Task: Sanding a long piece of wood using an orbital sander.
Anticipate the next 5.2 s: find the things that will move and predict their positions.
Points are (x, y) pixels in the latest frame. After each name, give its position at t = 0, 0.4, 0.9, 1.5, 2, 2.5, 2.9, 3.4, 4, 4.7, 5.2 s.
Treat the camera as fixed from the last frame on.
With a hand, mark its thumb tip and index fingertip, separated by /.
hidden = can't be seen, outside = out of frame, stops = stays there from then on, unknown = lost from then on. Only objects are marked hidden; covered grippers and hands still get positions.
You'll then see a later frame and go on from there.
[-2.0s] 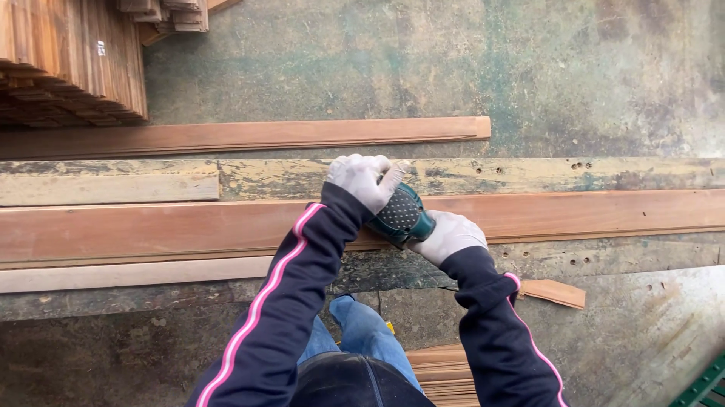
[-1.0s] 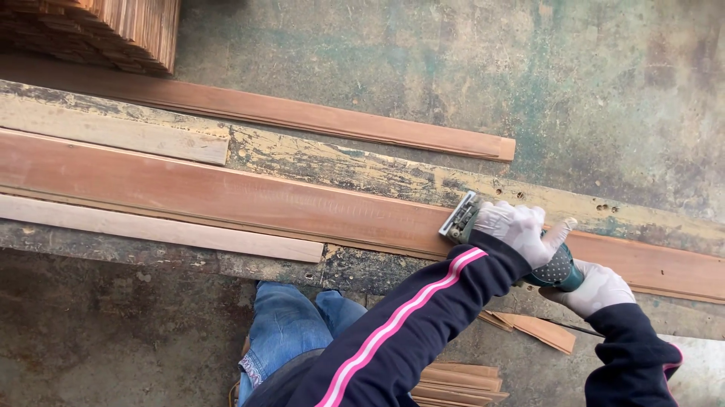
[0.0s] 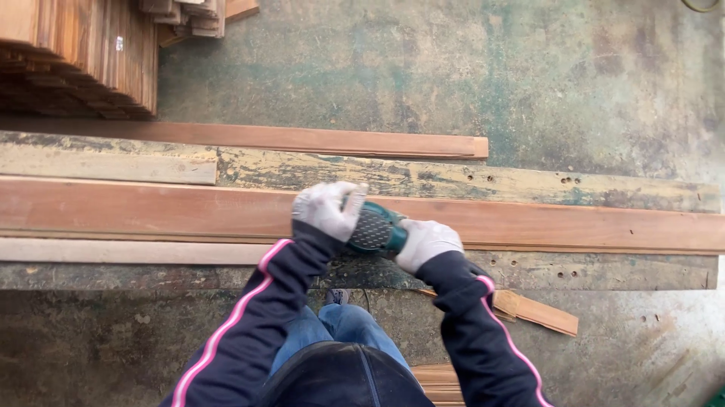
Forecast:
teal orbital sander: (362, 225) (311, 229) (426, 221) (438, 216) (359, 217) (281, 209) (218, 207) (236, 216) (343, 203) (450, 215) (405, 225)
left hand: (365, 188)/(359, 193) (303, 191)/(300, 196) (438, 181)/(416, 193) (445, 180)/(424, 184) (346, 178)/(335, 190) (249, 169)/(247, 181) (179, 164)/(187, 185) (207, 169)/(211, 188) (334, 157)/(325, 172) (459, 232)/(438, 182) (409, 264)/(389, 211)
right hand: (398, 252)/(400, 237) (359, 252)/(358, 241) (445, 253)/(455, 235) (465, 251)/(471, 228) (394, 243)/(401, 220) (326, 233)/(334, 210) (264, 228)/(268, 205) (278, 241)/(289, 216) (377, 233)/(387, 212) (489, 246)/(496, 228) (445, 252)/(451, 228)

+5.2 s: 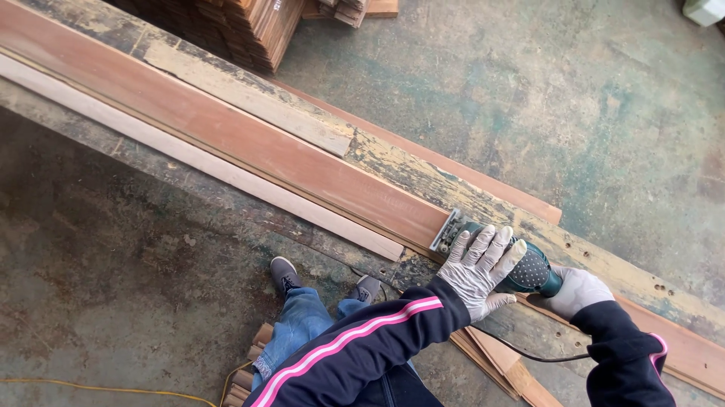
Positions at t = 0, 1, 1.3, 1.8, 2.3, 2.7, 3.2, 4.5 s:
teal orbital sander: (507, 262) (322, 188) (279, 165) (197, 124) (224, 146) (355, 188) (505, 231) (427, 207)
left hand: (512, 299)/(519, 245) (339, 217)/(301, 152) (289, 191)/(249, 125) (213, 127)/(181, 71) (240, 126)/(206, 80) (376, 164)/(342, 119) (545, 227)/(518, 177) (442, 168)/(414, 167)
right hand: (530, 301)/(538, 281) (344, 228)/(368, 217) (301, 204)/(333, 194) (212, 161)/(245, 162) (232, 183)/(257, 177) (364, 224)/(383, 220) (509, 272)/(520, 274) (442, 239)/(458, 236)

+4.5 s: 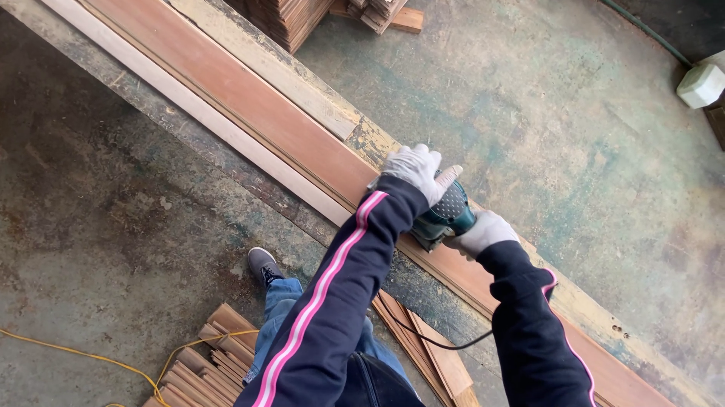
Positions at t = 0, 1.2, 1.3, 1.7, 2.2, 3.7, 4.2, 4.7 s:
teal orbital sander: (436, 207) (435, 201) (453, 213) (511, 260) (510, 273) (525, 283) (495, 241) (478, 226)
left hand: (461, 170)/(431, 166) (453, 152)/(429, 155) (475, 168)/(448, 169) (550, 246)/(515, 229) (543, 259)/(511, 241) (556, 320)/(557, 247) (525, 242)/(518, 196) (499, 210)/(496, 175)
right hand: (445, 242)/(460, 242) (443, 236)/(458, 236) (459, 250)/(473, 249) (517, 306)/(529, 303) (518, 316)/(529, 308) (521, 320)/(532, 322) (493, 274)/(505, 275) (476, 257)/(491, 262)

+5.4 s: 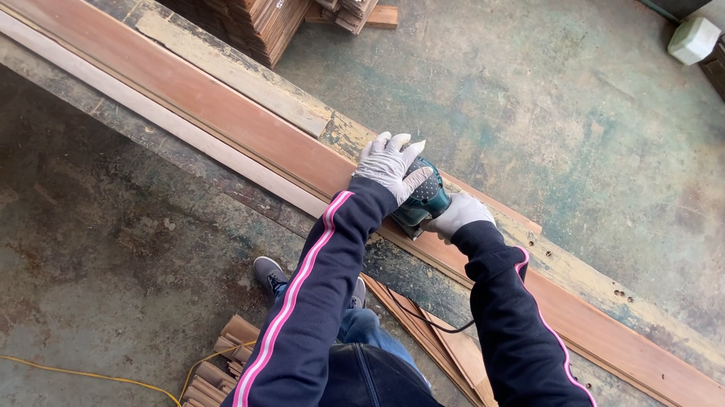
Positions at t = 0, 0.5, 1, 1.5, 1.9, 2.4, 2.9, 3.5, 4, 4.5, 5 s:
teal orbital sander: (413, 192) (398, 187) (346, 164) (292, 150) (365, 179) (474, 237) (556, 292) (520, 284) (454, 245) (390, 205) (339, 173)
left hand: (428, 175)/(421, 142) (409, 163)/(402, 133) (355, 141)/(349, 111) (298, 111)/(287, 123) (381, 138)/(366, 146) (506, 196)/(474, 204) (603, 262)/(563, 257) (548, 244)/(527, 253) (468, 198)/(453, 212) (394, 151)/(388, 166) (339, 120)/(338, 131)
right hand: (421, 226)/(438, 226) (406, 217)/(425, 220) (356, 195)/(371, 188) (325, 187)/(330, 188) (393, 219)/(395, 215) (473, 272)/(484, 264) (549, 334)/(560, 331) (526, 325)/(540, 315) (465, 281)/(479, 268) (404, 242)/(418, 233) (359, 207)/(373, 200)

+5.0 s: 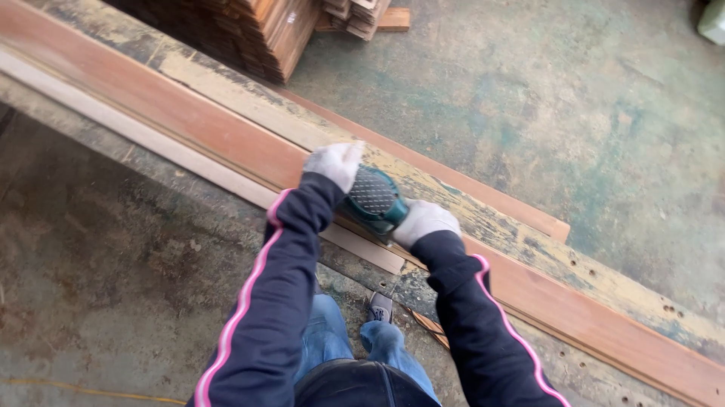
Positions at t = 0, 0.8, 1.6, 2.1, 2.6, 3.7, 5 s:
teal orbital sander: (362, 197) (426, 222) (531, 275) (548, 289) (469, 256) (384, 225) (518, 262)
left hand: (357, 142)/(356, 151) (427, 169)/(419, 185) (421, 275)/(420, 260) (366, 305)/(367, 298) (392, 320)/(389, 310) (387, 190)/(367, 166) (460, 259)/(440, 220)
right hand: (387, 231)/(399, 221) (445, 261)/(460, 253) (548, 329)/(561, 327) (568, 346)/(581, 345) (496, 306)/(507, 293) (399, 256)/(413, 246) (535, 312)/(548, 312)

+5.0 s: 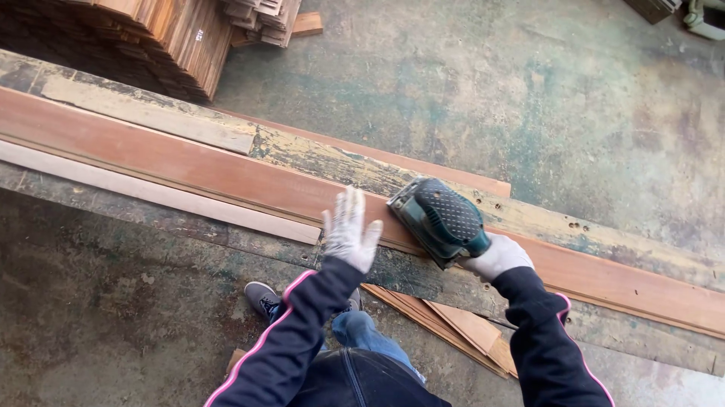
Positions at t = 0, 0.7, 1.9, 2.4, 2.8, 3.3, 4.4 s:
teal orbital sander: (439, 219) (536, 243) (538, 248) (519, 259) hidden hidden hidden
left hand: (379, 223)/(356, 189) (227, 338)/(224, 350) (255, 303)/(250, 304) (201, 341)/(199, 343) (148, 404)/(150, 406) (92, 381)/(74, 390) outside
right hand: (455, 260)/(470, 259) (535, 281)/(541, 283) (531, 286)/(532, 295) (450, 264)/(486, 249) (258, 286)/(263, 247) (183, 238)/(191, 205) (180, 272)/(194, 252)

